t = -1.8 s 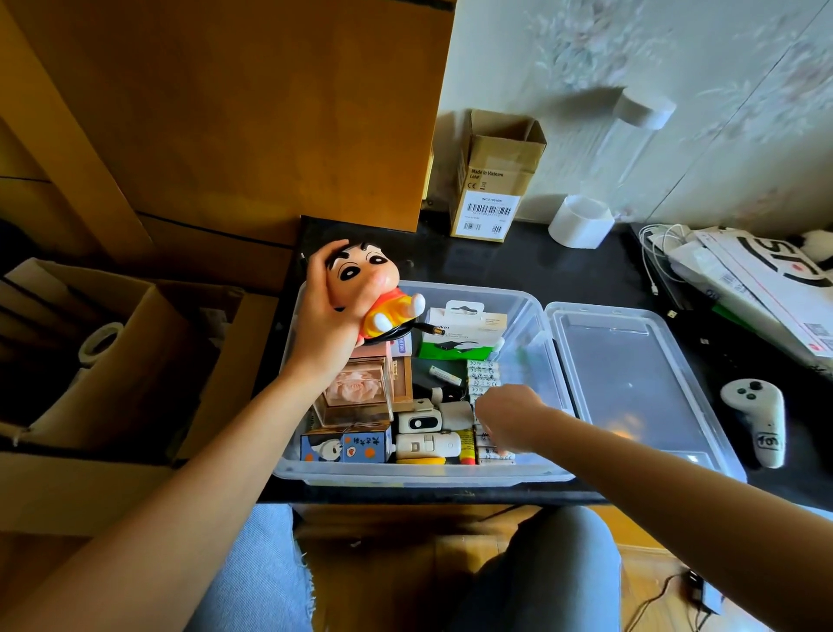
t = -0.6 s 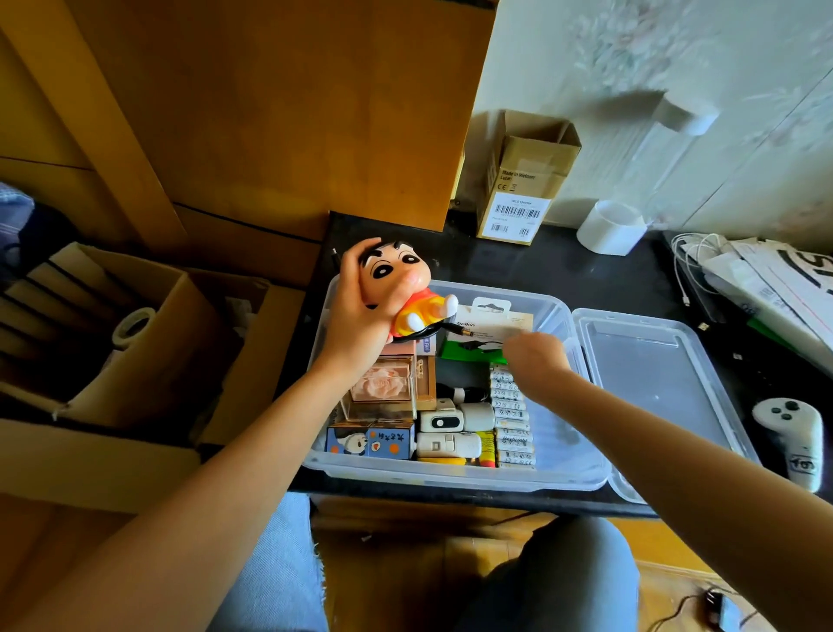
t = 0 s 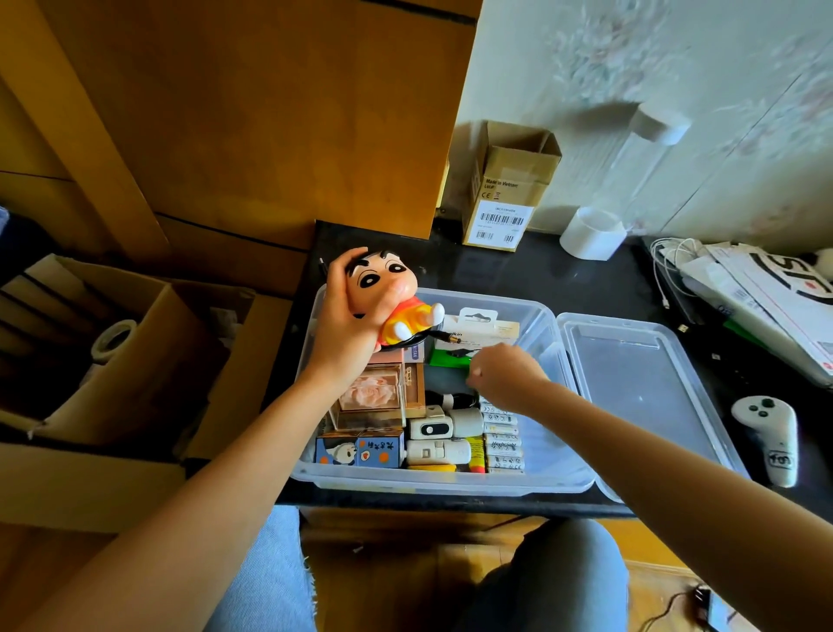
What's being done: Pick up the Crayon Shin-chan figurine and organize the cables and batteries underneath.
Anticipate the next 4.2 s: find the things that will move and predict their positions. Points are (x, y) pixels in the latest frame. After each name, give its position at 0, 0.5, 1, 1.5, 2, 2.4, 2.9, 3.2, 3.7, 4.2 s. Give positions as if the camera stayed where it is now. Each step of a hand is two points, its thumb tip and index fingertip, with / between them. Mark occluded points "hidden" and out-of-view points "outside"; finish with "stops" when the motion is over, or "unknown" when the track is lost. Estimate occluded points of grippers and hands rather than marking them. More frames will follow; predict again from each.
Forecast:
white mini fan box: (441, 426) (437, 414) (451, 394) stops
right hand: (477, 370)/(486, 380) (447, 409)/(429, 383) (464, 394)/(476, 384) (469, 382)/(474, 356) (413, 430)/(402, 429) (408, 432)/(393, 424) (417, 427)/(418, 426) (413, 420)/(426, 422) (403, 414)/(410, 417) (404, 432)/(413, 428)

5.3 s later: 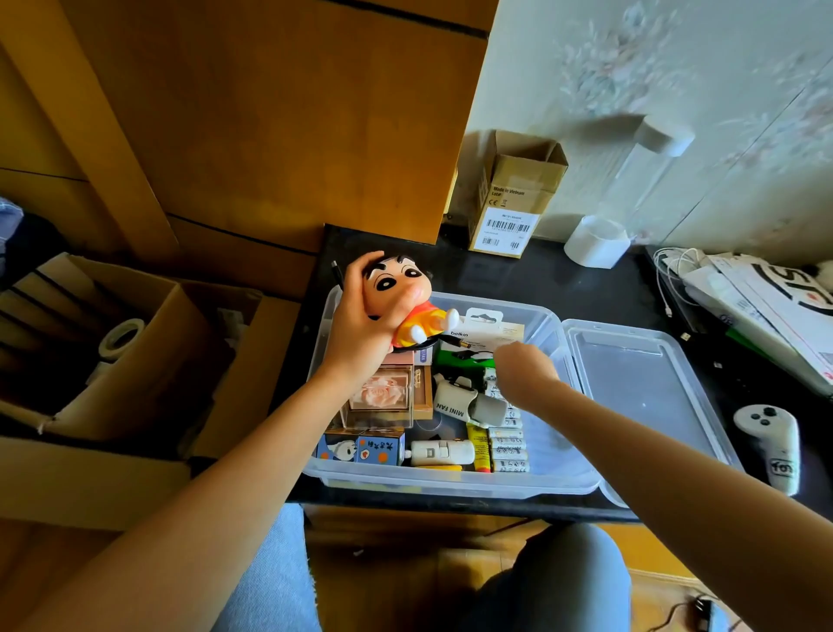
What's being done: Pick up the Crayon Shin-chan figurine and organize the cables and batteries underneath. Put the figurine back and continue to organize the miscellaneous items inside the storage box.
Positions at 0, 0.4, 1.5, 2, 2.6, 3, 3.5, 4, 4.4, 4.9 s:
Crayon Shin-chan figurine: (404, 300) (402, 301) (401, 301) (401, 308) (400, 320) (400, 316) (396, 306) (395, 303) (354, 292) (374, 321)
coiled black cable: (428, 341) (430, 341) (428, 342) (431, 328) (435, 310) (435, 312) (434, 316) (425, 340) (411, 321) (425, 314)
white cylindrical gadget with strap: (442, 452) (442, 452) (482, 419) (442, 434) (439, 444) stops
colorful cartoon folding puzzle cube: (361, 448) (361, 448) (368, 422) (361, 450) (361, 450) (359, 446) (434, 419) (458, 429) stops
left hand: (414, 287)/(385, 251) (415, 289)/(386, 253) (415, 286)/(387, 255) (416, 291)/(385, 253) (417, 299)/(386, 257) (415, 299)/(389, 258) (414, 290)/(385, 255) (411, 288)/(379, 255) (362, 272)/(334, 248) (382, 301)/(351, 275)
right hand: (509, 367)/(504, 366) (427, 447)/(424, 431) (463, 403)/(460, 408) (441, 442)/(442, 422) (439, 413)/(423, 411) (372, 457)/(355, 417) (468, 422)/(465, 404) (409, 430)/(399, 450) (405, 378)/(467, 382) (424, 329)/(432, 326)

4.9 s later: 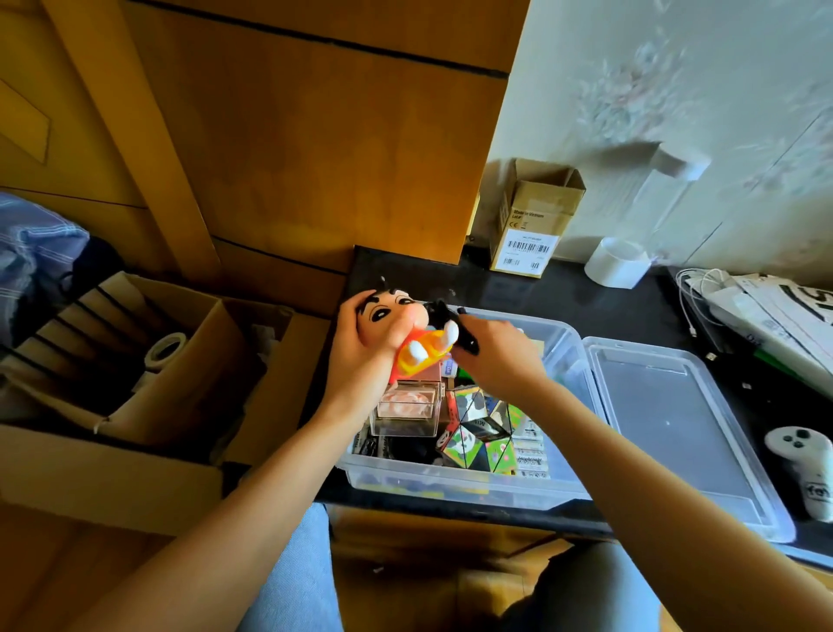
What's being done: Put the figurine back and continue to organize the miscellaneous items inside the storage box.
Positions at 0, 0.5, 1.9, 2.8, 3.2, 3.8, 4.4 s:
Crayon Shin-chan figurine: (401, 332) (471, 384) (521, 437) stops
coiled black cable: (449, 326) (535, 402) hidden hidden hidden hidden hidden
clear and pink rose box: (407, 401) (407, 401) (480, 362) (509, 361) stops
flat wooden box: hidden hidden (421, 410) (407, 367) (406, 354) stops
light blue wipes packet: hidden hidden (403, 348) (429, 334) (433, 327) (442, 327) (433, 336)
left hand: (411, 310)/(382, 287) (505, 401)/(491, 326) (372, 408)/(381, 416) (397, 403)/(402, 374) (424, 426)/(432, 379) (411, 381)/(413, 382) (412, 393)/(407, 394)
right hand: (447, 339)/(456, 337) (521, 353)/(515, 362) (488, 381)/(509, 333) (506, 383)/(531, 336) (510, 376)/(535, 337) (510, 373)/(535, 338) (510, 374)/(530, 342)

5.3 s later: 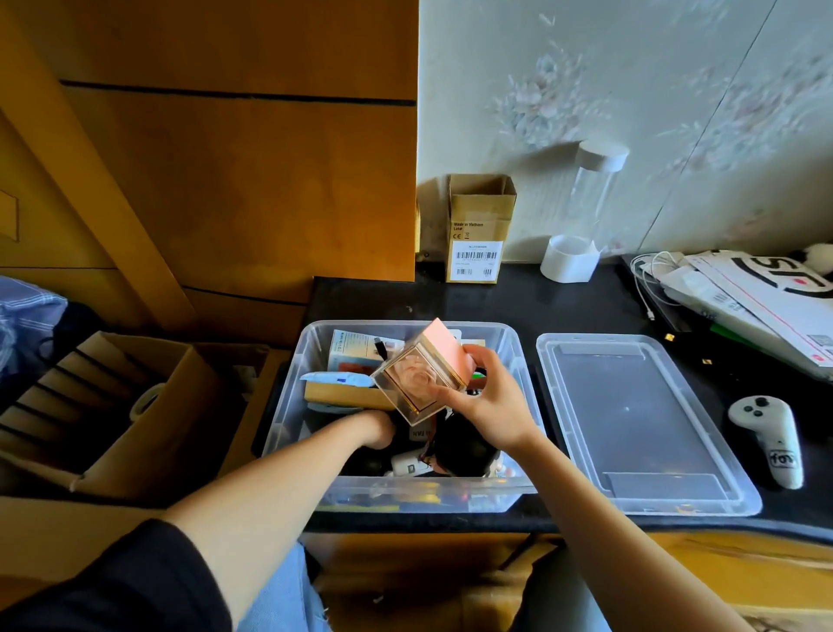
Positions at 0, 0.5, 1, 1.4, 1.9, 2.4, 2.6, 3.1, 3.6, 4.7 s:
Crayon Shin-chan figurine: (463, 443) (463, 443) (463, 443) (463, 443) (467, 443) (410, 452) stops
coiled black cable: hidden hidden (428, 402) (428, 402) (428, 402) (428, 402) (428, 402) (457, 399) (470, 390) (428, 377)
clear and pink rose box: (423, 373) (413, 365) (372, 396) (355, 372) stops
flat wooden box: (349, 395) (379, 427) (379, 427) (379, 427) hidden hidden hidden hidden hidden hidden
light blue wipes packet: (340, 379) (321, 403) (303, 454) stops
white AA battery: hidden (372, 426) (348, 374) (433, 356) (430, 355) (426, 353) (443, 379) (489, 395) (493, 383) hidden
white AA battery: hidden (358, 425) (310, 402) (415, 364) hidden hidden hidden hidden hidden hidden
left hand: (388, 426)/(391, 420) (375, 432)/(373, 440) (351, 375)/(368, 383) (444, 367)/(436, 370) (470, 407)/(429, 412) (435, 356)/(437, 354) (446, 385)/(447, 380) (451, 372)/(450, 378) (449, 373)/(480, 361) (411, 351)/(417, 343)
right hand: (431, 386)/(456, 350) (433, 371)/(447, 346) (364, 410)/(378, 350) (438, 355)/(432, 366) (455, 392)/(467, 407) (431, 396)/(408, 412) (463, 354)/(446, 374) (490, 385)/(516, 397) (502, 372)/(510, 389) (485, 397)/(480, 395)

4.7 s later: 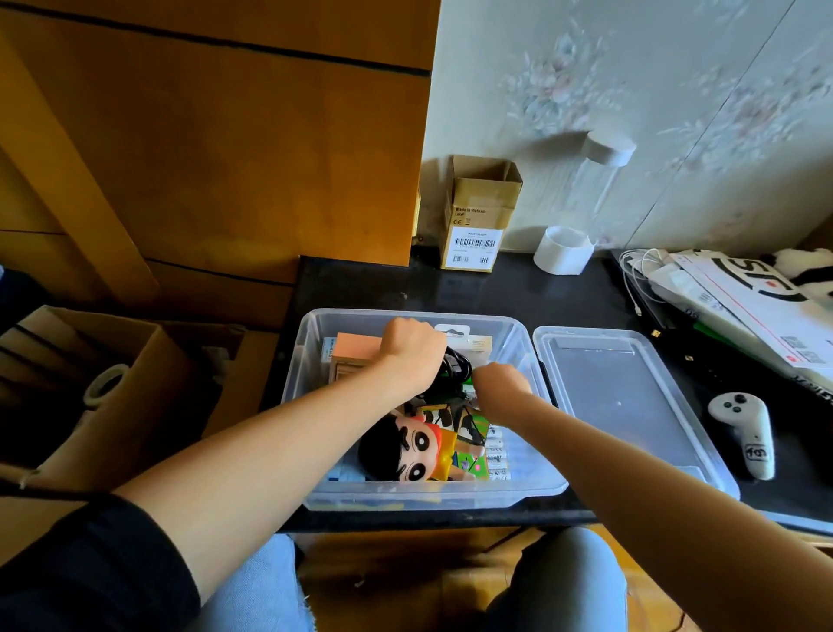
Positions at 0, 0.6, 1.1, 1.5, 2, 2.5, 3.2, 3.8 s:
colorful cartoon folding puzzle cube: (465, 440) (465, 440) (465, 440) (465, 440) (498, 457) (468, 449) stops
left hand: (420, 344)/(424, 336) (418, 350)/(427, 331) (466, 379)/(481, 338) (466, 390)/(468, 394) (512, 440)/(498, 425) (448, 420)/(445, 403) (405, 372)/(425, 384) (342, 477)/(339, 429)
right hand: (490, 392)/(483, 389) (499, 386)/(486, 381) (466, 353)/(463, 349) (501, 371)/(499, 365) (513, 378)/(509, 370) (493, 394)/(487, 382) (495, 394)/(484, 392) (378, 458)/(393, 411)

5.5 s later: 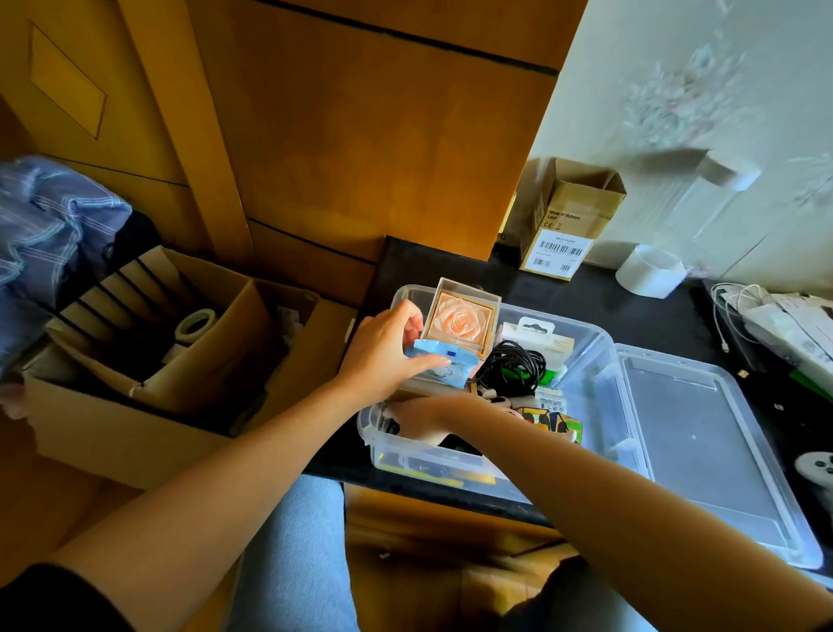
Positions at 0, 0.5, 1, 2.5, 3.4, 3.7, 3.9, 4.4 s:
Crayon Shin-chan figurine: (505, 412) (505, 412) (505, 412) (505, 412) (525, 438) (522, 452) (569, 467) (569, 467)
colorful cartoon folding puzzle cube: (552, 425) (552, 425) (552, 425) (552, 425) (552, 425) (552, 425) (562, 446) (553, 444)
clear and pink rose box: (461, 321) (463, 318) (464, 317) (494, 367) (514, 369) stops
light blue wipes packet: (444, 364) (449, 360) (449, 360) (429, 422) (429, 422) hidden hidden hidden
white AA battery: hidden hidden hidden (550, 386) (579, 388) stops
left hand: (448, 361)/(419, 334) (447, 360)/(421, 336) (448, 358)/(422, 340) (465, 328)/(452, 344) (530, 444)/(519, 411) (540, 464)/(483, 420) (589, 427)/(523, 424) (561, 454)/(521, 429)
right hand: (404, 424)/(389, 413) (380, 421)/(380, 412) (396, 432)/(382, 423) (557, 380)/(549, 380) (586, 383)/(575, 380) stops

